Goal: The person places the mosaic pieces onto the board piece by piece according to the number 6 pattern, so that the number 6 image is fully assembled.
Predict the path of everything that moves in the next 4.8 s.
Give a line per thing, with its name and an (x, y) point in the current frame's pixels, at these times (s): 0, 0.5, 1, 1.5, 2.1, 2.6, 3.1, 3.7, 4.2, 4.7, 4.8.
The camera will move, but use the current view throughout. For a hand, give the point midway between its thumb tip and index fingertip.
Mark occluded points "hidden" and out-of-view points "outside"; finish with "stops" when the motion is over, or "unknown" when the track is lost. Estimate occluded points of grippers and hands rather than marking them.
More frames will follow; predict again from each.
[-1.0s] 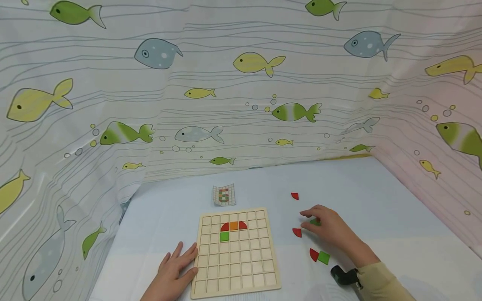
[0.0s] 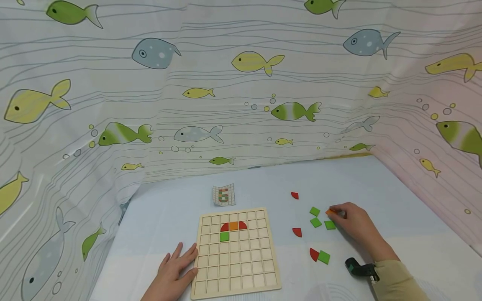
orange square tile: (330, 212) (333, 213) (334, 212) (321, 211) (292, 216) (268, 223) (251, 231) (230, 241) (225, 246) stops
right hand: (327, 214) (332, 218) (331, 215) (318, 215) (288, 219) (265, 226) (245, 235) (225, 244) (220, 249) (218, 253) (218, 253)

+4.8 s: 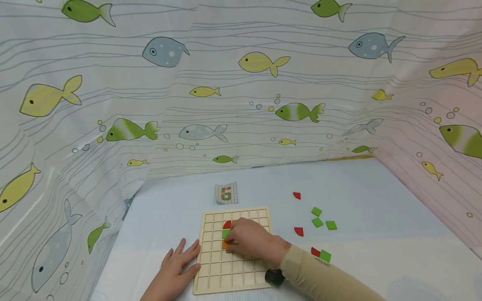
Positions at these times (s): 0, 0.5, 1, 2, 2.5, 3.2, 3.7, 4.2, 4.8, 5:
green square tile: (331, 225) (331, 225) (331, 225) (331, 225) (331, 225) (332, 225) (331, 224) (309, 222) (290, 223) (284, 223)
right hand: (221, 250) (223, 249) (241, 241) (291, 226) (314, 223) (327, 227) (326, 227) (305, 227) (285, 227) (279, 227)

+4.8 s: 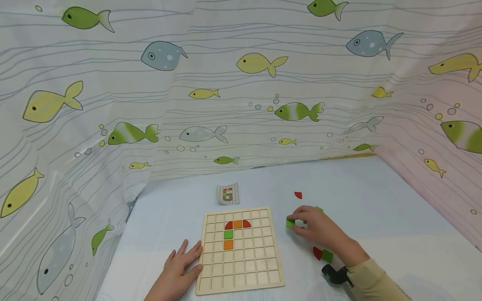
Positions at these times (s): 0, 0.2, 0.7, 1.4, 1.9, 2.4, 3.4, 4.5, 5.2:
green square tile: (290, 222) (285, 223) (270, 227) (250, 234) (240, 242) stops
right hand: (286, 227) (280, 227) (265, 231) (245, 237) (233, 244) (230, 249) (268, 225) (311, 253) (304, 253)

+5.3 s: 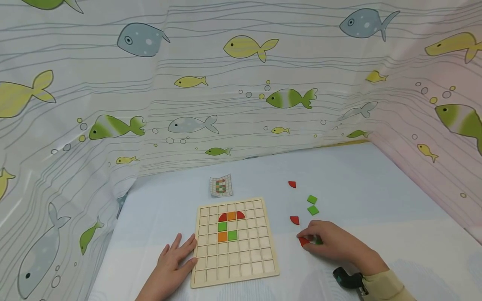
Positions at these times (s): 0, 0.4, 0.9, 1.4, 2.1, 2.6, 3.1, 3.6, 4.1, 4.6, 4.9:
red quarter-circle tile: (304, 241) (304, 238) (301, 236) (293, 230) (273, 218) (260, 221) (250, 226) (242, 231) stops
right hand: (297, 244) (297, 243) (296, 240) (289, 234) (267, 222) (253, 225) (243, 230) (236, 238) stops

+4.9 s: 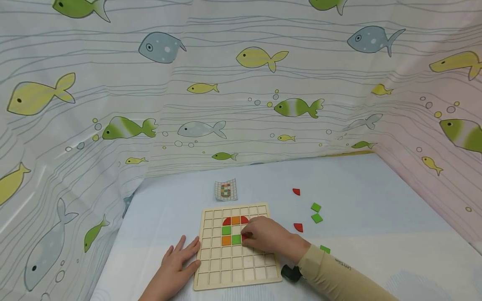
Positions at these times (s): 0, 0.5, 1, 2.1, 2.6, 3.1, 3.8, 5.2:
green square tile: (325, 249) (325, 249) (325, 249) (325, 249) (325, 251) (326, 247) (318, 242) (252, 246)
right hand: (237, 242) (250, 234) (278, 226) (313, 232) (318, 250) (321, 249) (315, 244) (249, 248)

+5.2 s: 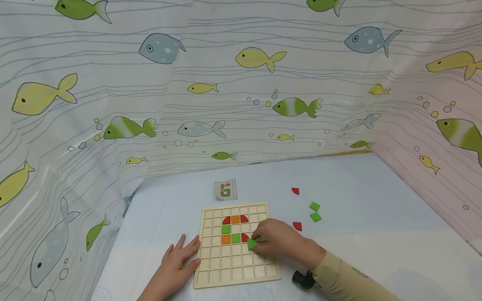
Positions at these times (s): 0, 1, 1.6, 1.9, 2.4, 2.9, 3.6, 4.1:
right hand: (249, 246) (242, 252) (242, 253) (246, 249) (265, 234) (286, 228) (293, 233) (293, 234)

